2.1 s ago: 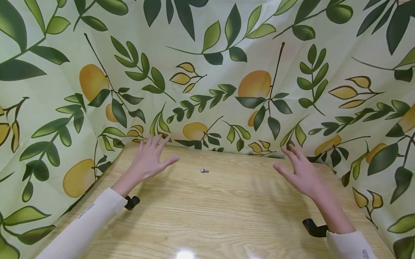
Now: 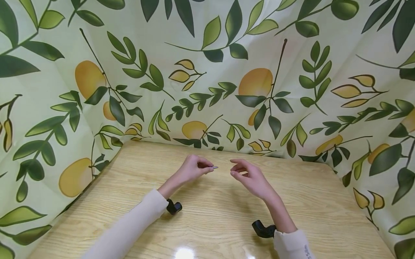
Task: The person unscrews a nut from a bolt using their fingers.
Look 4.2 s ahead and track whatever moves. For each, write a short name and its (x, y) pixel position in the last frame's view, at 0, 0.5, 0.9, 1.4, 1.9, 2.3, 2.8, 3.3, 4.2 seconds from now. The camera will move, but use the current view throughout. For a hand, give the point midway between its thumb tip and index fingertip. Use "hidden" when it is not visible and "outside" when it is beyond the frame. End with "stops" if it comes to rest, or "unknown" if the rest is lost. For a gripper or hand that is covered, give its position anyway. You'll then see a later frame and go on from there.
right hand: (232, 168) (222, 172) (218, 176) stops

